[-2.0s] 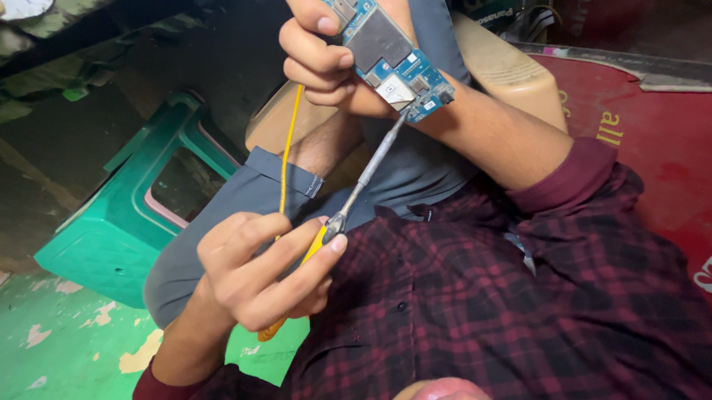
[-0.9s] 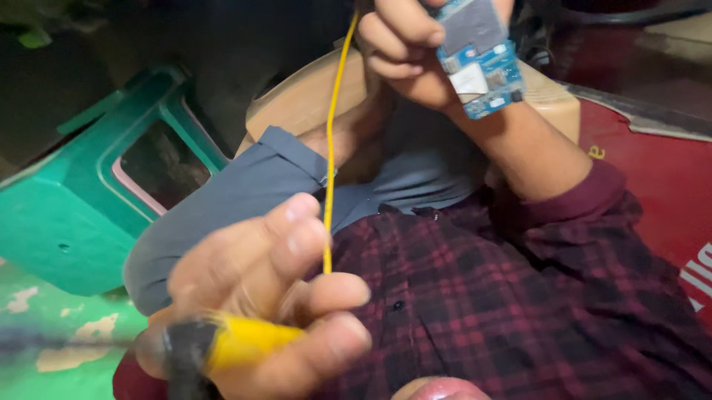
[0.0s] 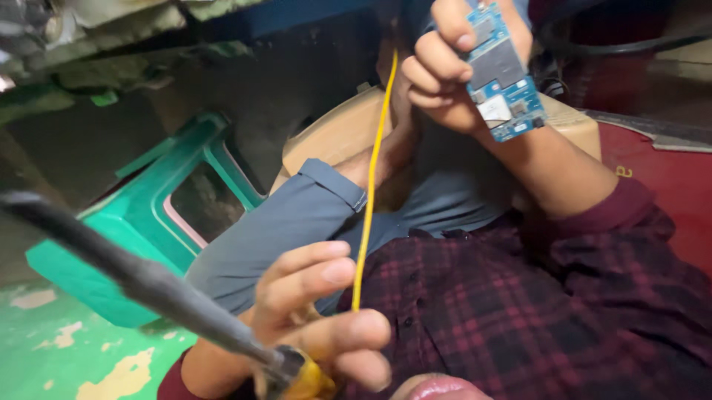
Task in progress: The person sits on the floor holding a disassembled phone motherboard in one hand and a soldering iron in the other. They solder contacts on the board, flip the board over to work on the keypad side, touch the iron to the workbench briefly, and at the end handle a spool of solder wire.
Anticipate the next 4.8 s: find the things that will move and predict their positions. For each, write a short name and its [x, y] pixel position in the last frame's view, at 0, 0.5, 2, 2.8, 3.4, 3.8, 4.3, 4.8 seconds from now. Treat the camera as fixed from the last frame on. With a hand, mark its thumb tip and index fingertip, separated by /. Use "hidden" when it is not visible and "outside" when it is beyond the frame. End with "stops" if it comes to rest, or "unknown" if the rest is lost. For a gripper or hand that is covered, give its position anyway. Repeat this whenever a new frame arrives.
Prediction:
yellow-handled soldering iron: [284, 369] [322, 210] [358, 250] [341, 261] [313, 243] [304, 236] [279, 222] [269, 229]
blue phone circuit board with attached screen: [501, 73] [496, 80] [508, 75] [407, 115] [389, 88] [389, 97] [374, 119] [385, 57]
left hand: [395, 377]/[386, 332] [360, 309]/[338, 230] [369, 297]/[340, 291] [365, 319]/[325, 299] [347, 312]/[308, 276] [335, 307]/[294, 273] [310, 283]/[273, 268] [301, 284]/[261, 268]
right hand: outside/[473, 55] outside/[468, 62] [505, 0]/[451, 39] [394, 56]/[384, 52] [392, 108]/[390, 38] [403, 88]/[387, 62] [377, 151]/[356, 89] [401, 89]/[382, 31]

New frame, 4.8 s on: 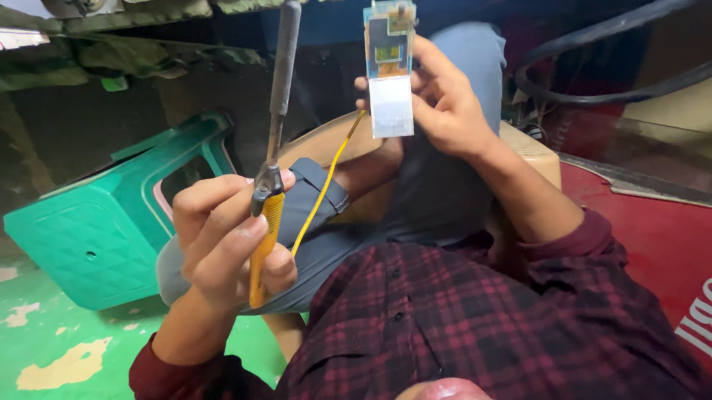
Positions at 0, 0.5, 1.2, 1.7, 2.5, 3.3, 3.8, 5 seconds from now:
yellow-handled soldering iron: [268, 184] [286, 171] [299, 164] [288, 155] [302, 143] [296, 149] [300, 148] [254, 212]
blue phone circuit board with attached screen: [389, 67] [391, 63] [375, 69] [373, 72] [363, 82] [361, 82] [359, 84] [382, 117]
left hand: [290, 240]/[256, 218] [297, 218]/[275, 202] [292, 211]/[290, 187] [282, 207]/[277, 182] [297, 191]/[292, 166] [289, 199]/[284, 171] [293, 198]/[286, 170] [248, 254]/[234, 241]
right hand: [400, 97]/[389, 43] [411, 97]/[396, 13] [399, 103]/[388, 22] [399, 104]/[382, 29] [390, 112]/[374, 41] [387, 115]/[371, 48] [386, 117]/[369, 48] [389, 116]/[379, 93]

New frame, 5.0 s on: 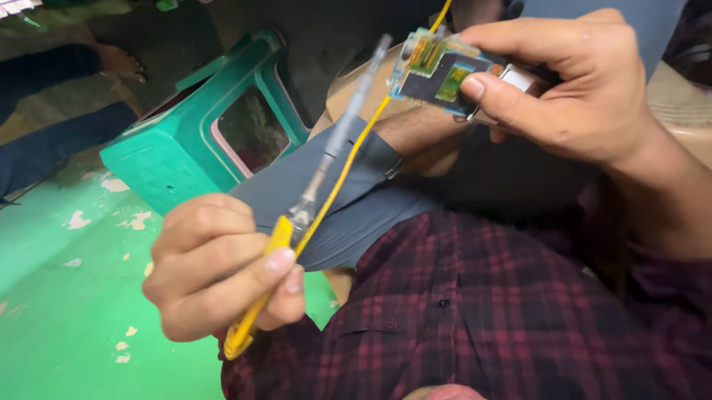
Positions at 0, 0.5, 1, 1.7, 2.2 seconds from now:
yellow-handled soldering iron: [300, 216] [312, 213] [319, 210] [320, 202] [320, 202]
blue phone circuit board with attached screen: [462, 80] [457, 75] [449, 76] stops
left hand: [295, 260]/[279, 253] [306, 260]/[291, 248] [310, 253]/[300, 250] [319, 251]/[306, 245] [317, 250]/[304, 244]

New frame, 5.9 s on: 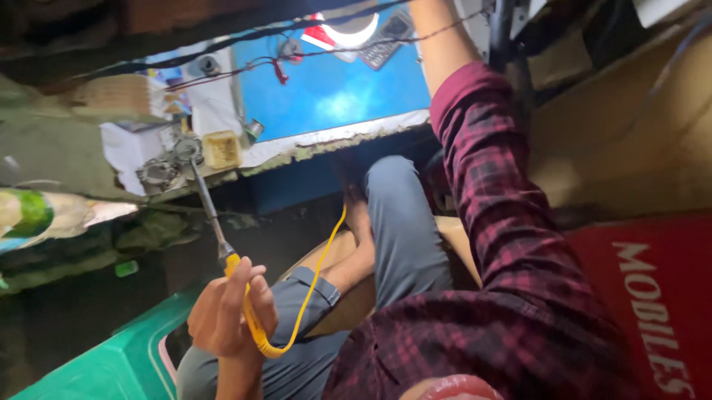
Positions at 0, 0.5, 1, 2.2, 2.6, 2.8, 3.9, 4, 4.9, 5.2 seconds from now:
yellow-handled soldering iron: [227, 253] [218, 248] [233, 253] [261, 241] [282, 234] [282, 231] [308, 236] [312, 237] [335, 240] [335, 236]
blue keypad circuit board with yellow tape: hidden hidden hidden [337, 224] [351, 218] [351, 215] [379, 180] [377, 187] [371, 198] [371, 196]
left hand: [251, 272]/[242, 257] [245, 265]/[235, 251] [260, 277]/[248, 253] [319, 264]/[302, 256] [327, 272]/[310, 243] [314, 281]/[293, 239] [294, 259]/[292, 241] [300, 261]/[299, 243] [320, 265]/[324, 244] [321, 262]/[325, 240]

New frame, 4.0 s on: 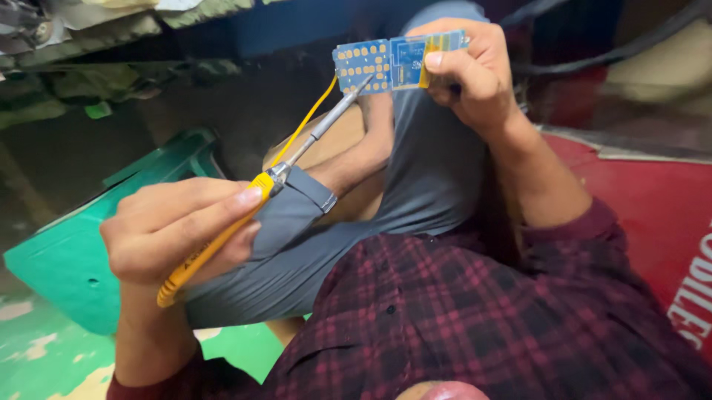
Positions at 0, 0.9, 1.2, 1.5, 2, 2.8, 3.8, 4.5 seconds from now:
yellow-handled soldering iron: [276, 174] [316, 175] [315, 171] [318, 171] [310, 171] [311, 173] [252, 130] [65, 80]
blue keypad circuit board with yellow tape: [398, 63] [386, 83] [386, 80] [384, 80] [382, 84] [383, 84] [384, 79] [402, 73]
left hand: [257, 211]/[250, 189] [291, 212]/[295, 187] [293, 207]/[297, 182] [295, 209]/[299, 183] [290, 209]/[292, 182] [290, 209]/[294, 182] [233, 179]/[220, 148] [69, 91]/[49, 68]
right hand: [436, 56]/[413, 53] [425, 73]/[398, 71] [423, 69]/[396, 66] [419, 71]/[394, 67] [417, 73]/[391, 71] [415, 74]/[390, 69] [415, 69]/[393, 63] [428, 63]/[411, 65]

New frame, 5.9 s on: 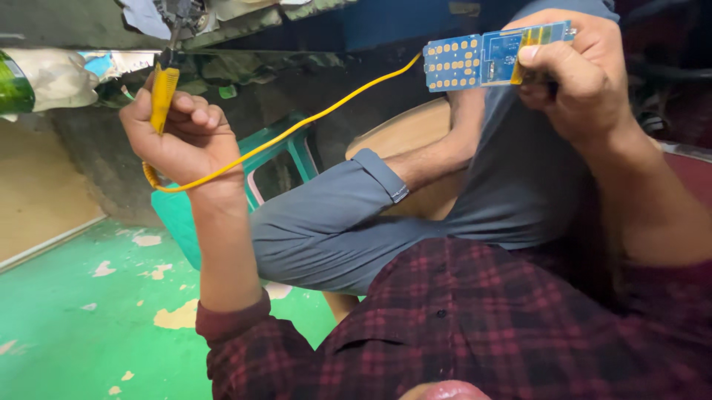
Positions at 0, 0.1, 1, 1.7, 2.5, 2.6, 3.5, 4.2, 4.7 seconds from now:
yellow-handled soldering iron: [169, 62] [169, 61] [184, 61] [168, 67] [378, 148] [378, 147] [384, 154] [382, 150] [385, 148]
blue keypad circuit board with yellow tape: [496, 58] [494, 58] [489, 61] [486, 63] [472, 65] [472, 68] stops
left hand: [135, 96]/[158, 77] [135, 95]/[159, 79] [146, 92]/[173, 75] [139, 94]/[163, 92] [347, 171]/[351, 147] [349, 172]/[355, 148] [354, 178]/[358, 153] stops
right hand: [534, 50]/[512, 54] [533, 49]/[510, 55] [526, 54]/[502, 58] [523, 56]/[499, 60] [507, 62]/[484, 53] [507, 64]/[483, 55] [500, 67]/[477, 64] stops

